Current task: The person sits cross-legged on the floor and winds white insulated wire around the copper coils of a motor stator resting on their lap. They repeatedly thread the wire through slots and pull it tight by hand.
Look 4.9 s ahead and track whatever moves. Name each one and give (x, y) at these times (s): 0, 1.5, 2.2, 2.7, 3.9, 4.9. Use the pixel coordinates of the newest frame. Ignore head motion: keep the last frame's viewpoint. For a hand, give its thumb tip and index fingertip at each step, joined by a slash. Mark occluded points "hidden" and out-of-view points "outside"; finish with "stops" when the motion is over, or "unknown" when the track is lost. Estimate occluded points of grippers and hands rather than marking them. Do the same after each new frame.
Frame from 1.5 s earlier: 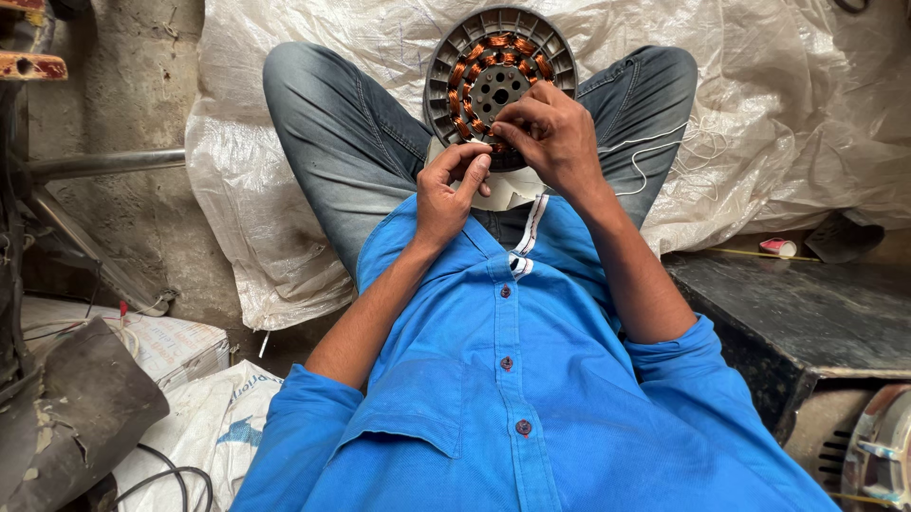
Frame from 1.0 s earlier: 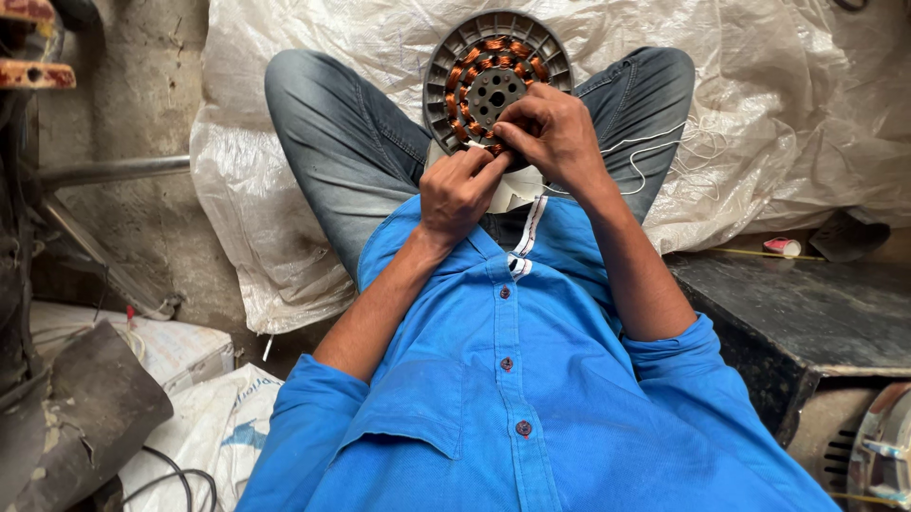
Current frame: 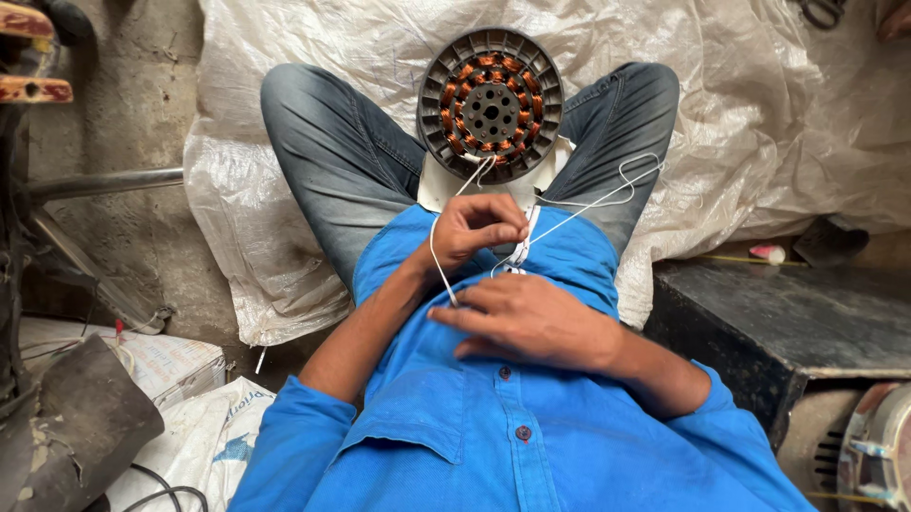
motor stator with copper coils: (491, 110) (491, 110) (502, 109) (500, 107) (483, 90) (481, 92)
long white insulated wire: (548, 228) (521, 158) (494, 152) (492, 144) (491, 156) (479, 142)
left hand: (516, 235)/(520, 233) (458, 209)/(491, 204) (260, 168)/(301, 178) (340, 180)/(367, 193) (442, 132)/(445, 127) (51, 273)/(88, 284)
right hand: (462, 354)/(434, 311) (556, 175)/(544, 175) (807, 94)/(806, 108) (702, 102)/(736, 86) (542, 229)/(541, 222) (714, 128)/(714, 129)

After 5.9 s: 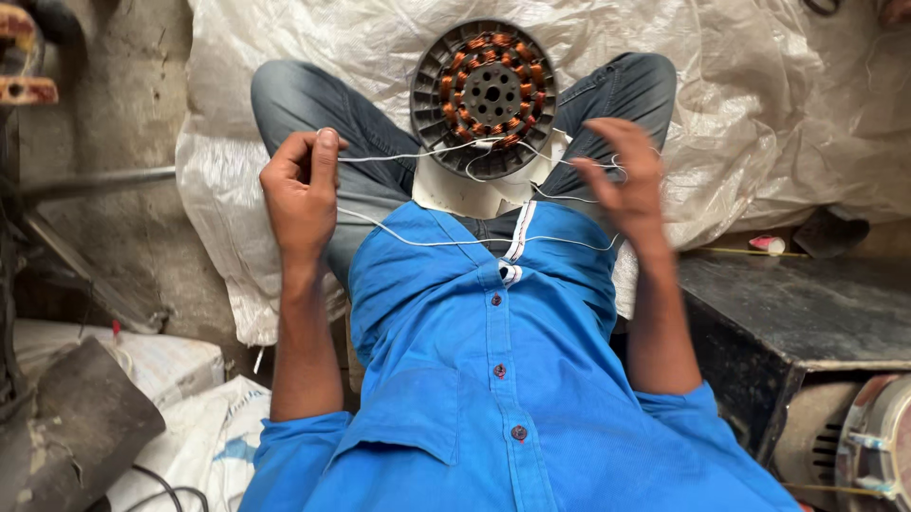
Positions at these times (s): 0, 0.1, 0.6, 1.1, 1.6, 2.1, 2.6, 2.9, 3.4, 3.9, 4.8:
long white insulated wire: (477, 144) (475, 146) (506, 173) (571, 157) (527, 144) (550, 190) (567, 150) (518, 143) (567, 140) (548, 203) (607, 153)
left hand: (328, 136)/(342, 154) (327, 140)/(299, 149) (492, 175)/(494, 127) (484, 151)/(469, 125) (490, 152)/(476, 128) (490, 153)/(474, 129) (485, 156)/(476, 127) (480, 154)/(475, 128) (480, 157)/(483, 133) (482, 154)/(488, 130) (466, 154)/(472, 125)
right hand: (574, 164)/(593, 128) (532, 166)/(549, 133) (508, 192)/(511, 185) (891, 203)/(873, 206) (541, 161)/(564, 121) (630, 239)/(626, 222) (618, 134)/(640, 111) (522, 146)/(531, 141) (609, 143)/(619, 145) (489, 241)/(480, 242) (877, 135)/outside

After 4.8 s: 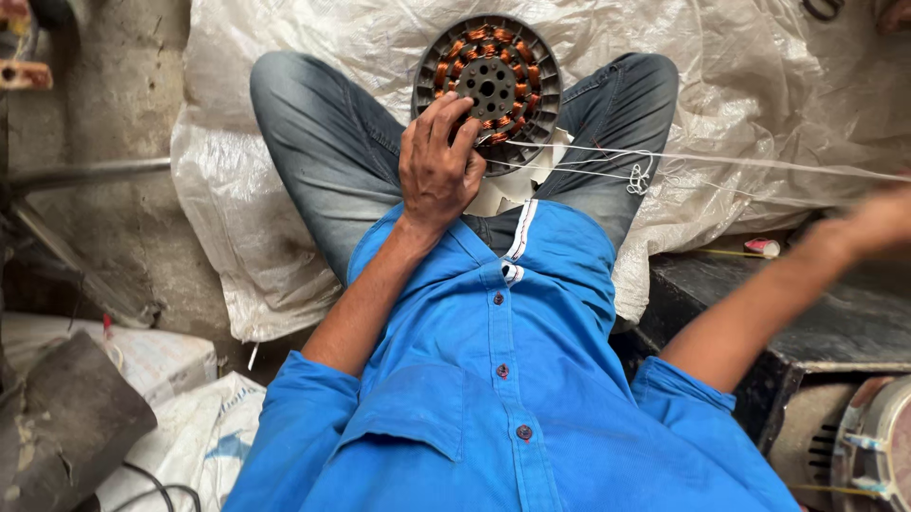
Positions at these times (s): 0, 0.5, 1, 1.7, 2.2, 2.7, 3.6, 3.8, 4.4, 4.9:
long white insulated wire: (605, 152) (611, 168) (555, 167) (580, 158) (573, 154) (571, 155) (577, 149) (579, 147) (585, 137) (548, 141)
left hand: (466, 151)/(473, 122) (465, 151)/(472, 120) (497, 154)/(483, 126) (508, 149)/(513, 121) (506, 133)/(507, 119) (505, 137)/(507, 124) (501, 142)/(501, 134) (497, 147)/(506, 136) (534, 142)/(537, 135) (451, 132)/(449, 134)
right hand: (873, 137)/outside (501, 162)/(513, 152) (583, 179)/(592, 182) (628, 169)/(630, 171) (617, 159)/(620, 161) (614, 164)/(617, 165) (622, 151)/(622, 151) (623, 147)/(624, 147) (623, 125)/(624, 125) (608, 151)/(609, 153)

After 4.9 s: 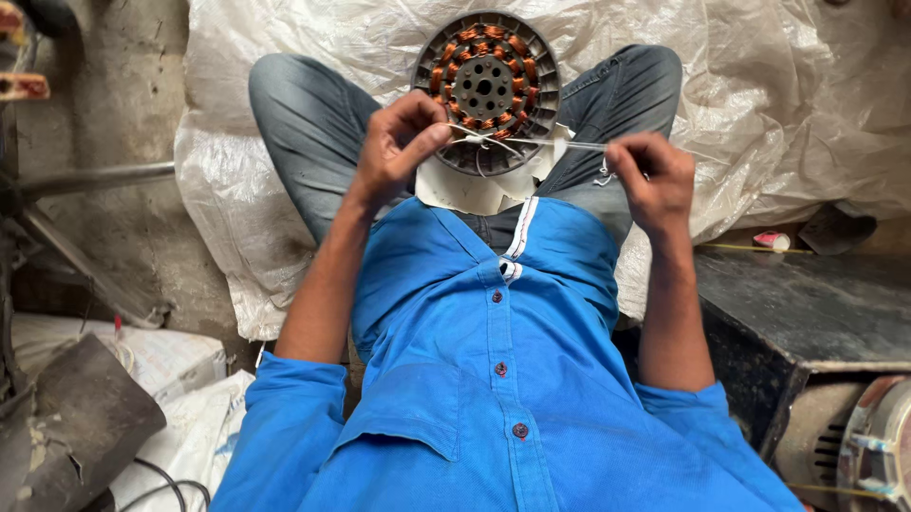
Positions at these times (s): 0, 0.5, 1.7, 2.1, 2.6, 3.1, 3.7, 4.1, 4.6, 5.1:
motor stator with copper coils: (484, 87) (482, 90) (495, 95) (498, 96) (515, 95) (500, 90) (486, 97) stops
long white insulated wire: (548, 142) (540, 141) (565, 152) (588, 143) (616, 142) (574, 137) (594, 146) (528, 135) (540, 239) (526, 161)
left hand: (449, 135)/(447, 137) (309, 128)/(346, 136) (430, 205)/(443, 202) (505, 194)/(550, 180) (524, 77)/(548, 49) (505, 161)/(502, 138) (482, 164)/(499, 141) stops
right hand: (609, 152)/(610, 153) (725, 151)/(720, 159) (756, 205)/(749, 207) (659, 148)/(684, 134) (525, 159)/(527, 149) (526, 161)/(525, 153) (506, 134)/(510, 125) (527, 142)/(559, 100) (592, 324)/(582, 309) (518, 176)/(539, 151)

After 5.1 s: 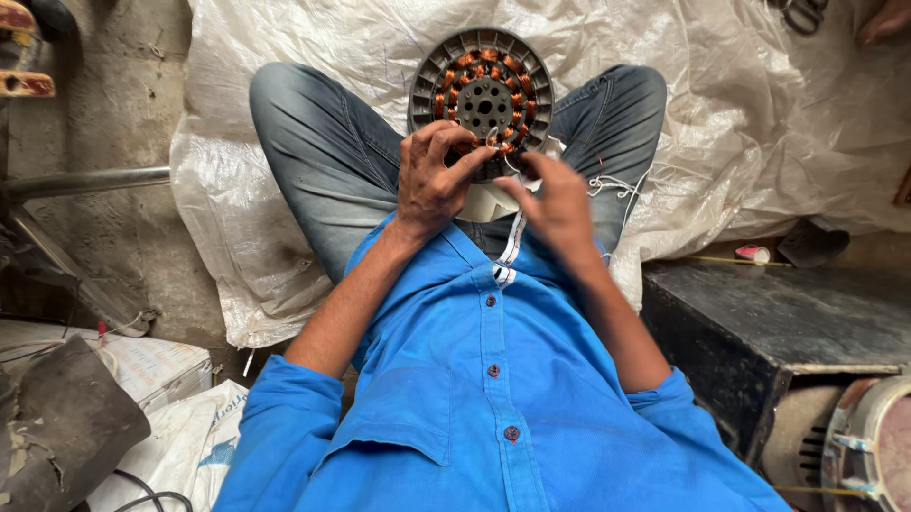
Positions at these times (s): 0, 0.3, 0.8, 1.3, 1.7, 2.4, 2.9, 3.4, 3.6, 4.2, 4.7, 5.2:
motor stator with copper coils: (484, 107) (485, 108) (489, 104) (491, 115) (501, 119) (485, 122) (505, 128) (533, 86) (572, 71) (498, 112) (490, 63) (487, 91)
long white insulated wire: (520, 171) (513, 174) (477, 209) (470, 216) (460, 206) (459, 172) (475, 166) (537, 156) (532, 155) (515, 154) (503, 153) (562, 216)
left hand: (474, 172)/(492, 153) (474, 171)/(491, 151) (473, 170)/(493, 152) (479, 181)/(493, 156) (491, 183)/(491, 166) (481, 165)/(484, 152) (496, 168)/(496, 155) (535, 142)/(536, 132) (574, 132)/(578, 116) (493, 158)/(500, 143) (484, 128)/(492, 112) (488, 151)/(490, 139)
right hand: (513, 185)/(533, 161) (523, 199)/(521, 184) (482, 258)/(459, 246) (469, 266)/(446, 253) (457, 260)/(445, 247) (449, 205)/(458, 210) (464, 196)/(474, 202) (514, 190)/(512, 184) (562, 178)/(560, 174) (478, 190)/(476, 174) (489, 165)/(499, 160) (567, 124)/(579, 109)

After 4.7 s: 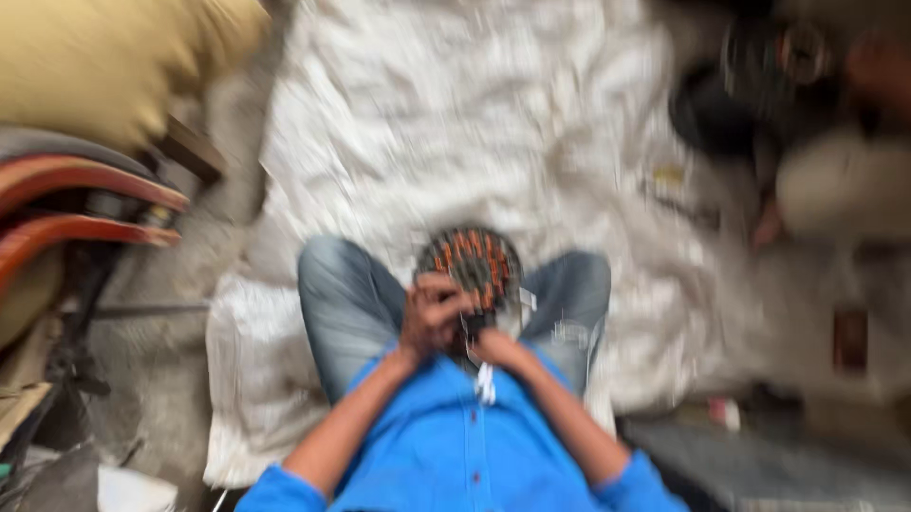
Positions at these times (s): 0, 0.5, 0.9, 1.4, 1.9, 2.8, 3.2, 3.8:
motor stator with copper coils: (471, 270) (465, 289) (472, 295) stops
long white insulated wire: (474, 338) (518, 397) (513, 410) (525, 418) (553, 366) stops
left hand: (461, 312)/(469, 302) (462, 331)/(465, 322) (468, 330)/(468, 323) (474, 356)/(478, 348) (469, 351)/(473, 338) stops
right hand: (461, 346)/(470, 344) (525, 322)/(535, 313) (532, 332)/(533, 328) (534, 316)/(536, 315) (477, 346)/(480, 337) (493, 332)/(496, 328) (495, 322)/(497, 319) (491, 320)/(494, 318)

